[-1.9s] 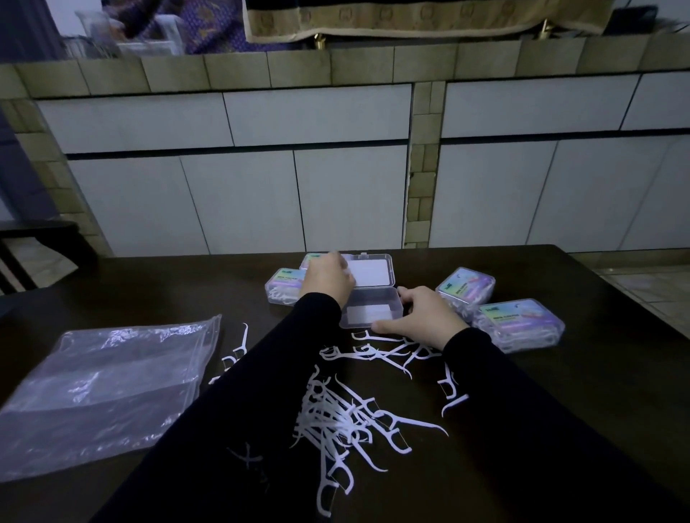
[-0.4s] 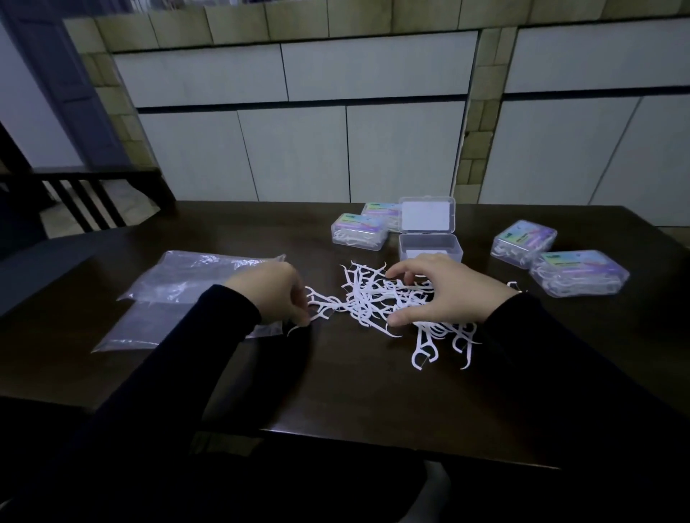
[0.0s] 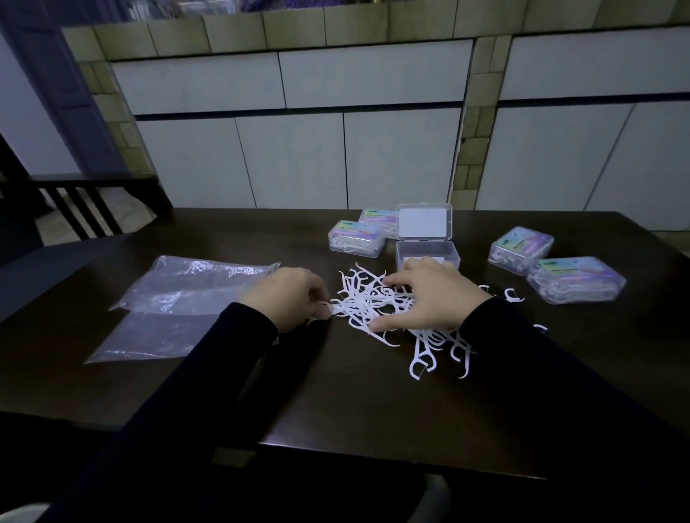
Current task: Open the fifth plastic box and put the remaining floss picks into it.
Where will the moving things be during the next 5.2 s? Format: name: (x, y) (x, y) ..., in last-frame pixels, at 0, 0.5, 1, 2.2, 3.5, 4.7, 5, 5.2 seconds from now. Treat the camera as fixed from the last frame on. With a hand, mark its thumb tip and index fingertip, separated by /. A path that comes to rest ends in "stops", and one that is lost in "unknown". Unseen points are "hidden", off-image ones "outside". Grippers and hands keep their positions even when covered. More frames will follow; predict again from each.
bunch of white floss picks: (383, 308) (396, 305) (394, 305) (405, 285) (415, 220) (417, 257) (414, 270) (416, 269)
left hand: (330, 307)/(327, 301) (352, 280)/(366, 266) (366, 313)/(373, 280) (369, 291)/(366, 286) (409, 222)/(404, 223) (419, 249)/(414, 238) (412, 254)/(394, 238) (408, 248)/(398, 248)
right hand: (368, 322)/(379, 277) (383, 311)/(405, 275) (383, 313)/(406, 278) (408, 261)/(416, 265) (416, 221)/(415, 223) (417, 273)/(431, 237) stops

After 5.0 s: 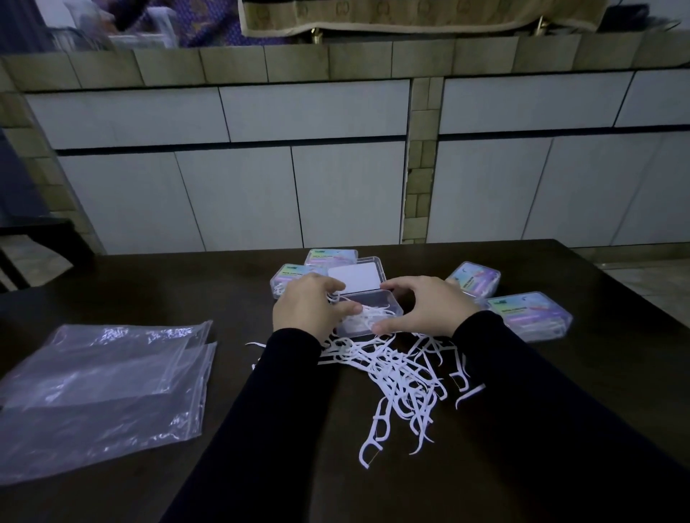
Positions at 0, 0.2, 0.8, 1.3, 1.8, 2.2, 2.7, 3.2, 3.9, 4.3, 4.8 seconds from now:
bunch of white floss picks: (363, 318) (365, 317) (398, 376) (413, 370) (402, 354) (394, 346) (373, 341) (367, 302) (361, 290) (358, 302) (360, 311)
left hand: (361, 301)/(341, 283) (356, 294)/(346, 294) (370, 288)/(366, 296) (415, 409)/(407, 319) (385, 359)/(373, 341) (372, 351)/(364, 335) (360, 309)/(352, 312) (338, 265)/(339, 273) (346, 263)/(344, 268) (349, 275)/(342, 291) (364, 281)/(356, 272)
right hand: (367, 323)/(378, 281) (366, 322)/(380, 279) (377, 302)/(400, 268) (468, 392)/(447, 336) (430, 371)/(426, 355) (413, 356)/(393, 326) (387, 324)/(382, 317) (401, 284)/(394, 281) (372, 280)/(368, 271) (375, 294)/(384, 263) (374, 308)/(377, 272)

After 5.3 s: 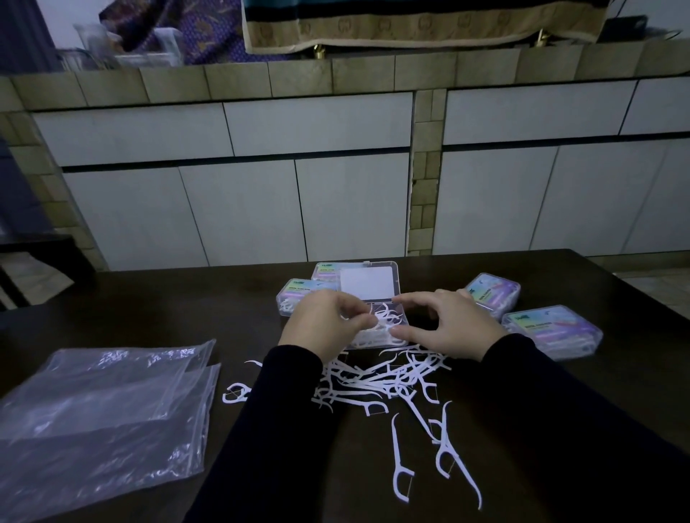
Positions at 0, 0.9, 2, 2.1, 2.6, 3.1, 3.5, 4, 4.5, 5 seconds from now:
bunch of white floss picks: (375, 328) (388, 377) (388, 377) (409, 373) (407, 373) (407, 368) (404, 372) (400, 365) (388, 340) (338, 262)
left hand: (378, 315)/(374, 307) (350, 309)/(342, 315) (401, 361)/(382, 350) (409, 401)/(387, 358) (399, 382)/(377, 363) (393, 387)/(382, 374) (390, 388)/(385, 377) (384, 378)/(381, 366) (369, 323)/(365, 322) (339, 268)/(342, 267)
right hand: (388, 323)/(390, 287) (387, 325)/(391, 290) (415, 374)/(421, 336) (422, 401)/(415, 342) (416, 379)/(418, 341) (420, 383)/(413, 337) (419, 376)/(407, 349) (416, 366)/(411, 354) (411, 357)/(413, 348) (369, 313)/(376, 304)

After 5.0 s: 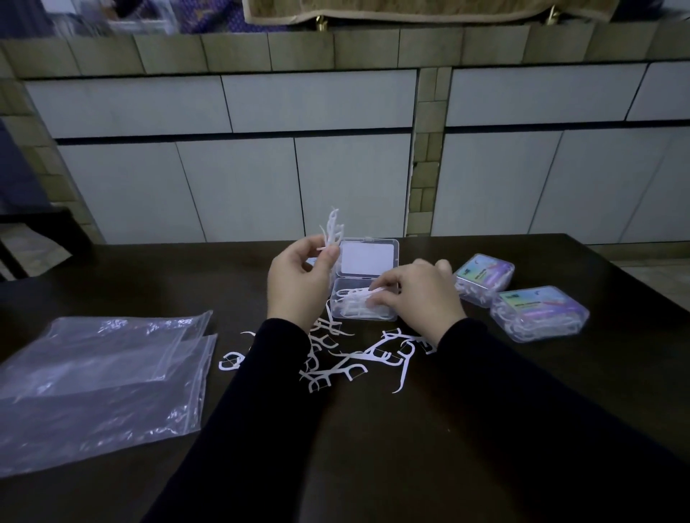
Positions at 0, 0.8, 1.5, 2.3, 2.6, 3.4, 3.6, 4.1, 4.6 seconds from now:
bunch of white floss picks: (334, 237) (379, 301) (377, 304) (369, 307) (369, 307) (403, 341) (407, 342) (408, 342) (401, 335)
left hand: (335, 243)/(338, 242) (372, 296)/(372, 293) (388, 298)/(384, 304) (341, 293)/(346, 297) (354, 281)/(353, 289) (369, 351)/(365, 343) (385, 349)/(367, 343) (395, 352)/(383, 342) (378, 338)/(376, 335)
right hand: (363, 289)/(371, 281) (373, 326)/(380, 280) (375, 324)/(378, 281) (374, 325)/(379, 278) (377, 318)/(384, 269) (431, 357)/(433, 321) (436, 357)/(430, 321) (431, 348)/(427, 332) (423, 334)/(423, 330)

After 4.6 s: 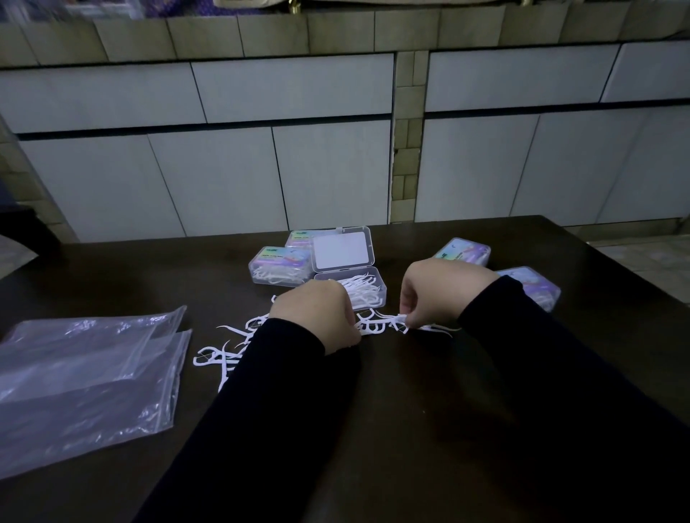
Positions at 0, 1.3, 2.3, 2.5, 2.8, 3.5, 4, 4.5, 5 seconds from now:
bunch of white floss picks: (379, 321) (336, 271) (356, 291) (357, 293) (354, 297) (352, 296) (346, 294) (346, 294) (352, 294)
left hand: (356, 325)/(354, 322) (305, 239)/(309, 246) (353, 288)/(340, 281) (347, 289)/(344, 288) (355, 279)/(347, 277) (350, 255)/(358, 263) (322, 273)/(329, 279) (316, 270)/(321, 275) (340, 272)/(349, 250)
right hand: (400, 319)/(401, 315) (361, 264)/(354, 263) (359, 307)/(362, 265) (359, 309)/(361, 266) (355, 312)/(357, 270) (356, 312)/(355, 271) (359, 314)/(360, 268) stops

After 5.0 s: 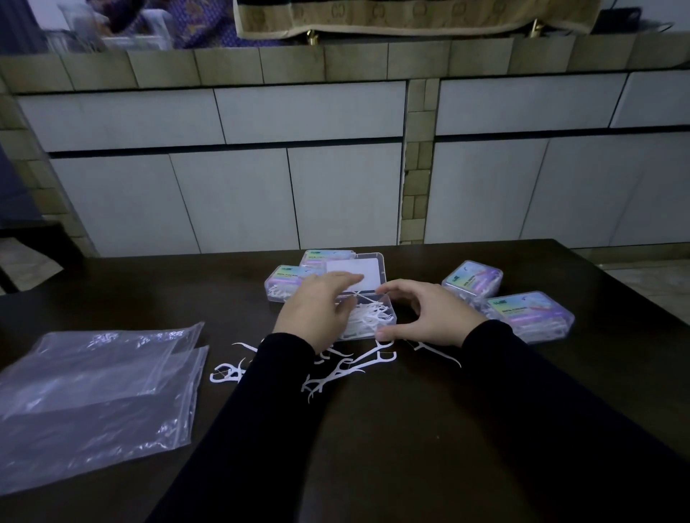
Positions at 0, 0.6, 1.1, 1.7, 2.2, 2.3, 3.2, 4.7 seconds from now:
bunch of white floss picks: (365, 315) (368, 315) (299, 354) (283, 359) (325, 374) (332, 374) (325, 366) (348, 257)
left hand: (354, 293)/(362, 271) (353, 301)/(367, 299) (264, 334)/(274, 309) (265, 370)/(263, 335) (315, 370)/(287, 373) (325, 372)/(305, 360) (321, 388)/(313, 352) (337, 268)/(339, 269)
right hand: (370, 334)/(373, 287) (372, 332)/(374, 286) (330, 329)/(335, 293) (288, 333)/(286, 325) (338, 358)/(329, 356) (345, 362)/(340, 352) (325, 383)/(339, 343) (370, 262)/(366, 267)

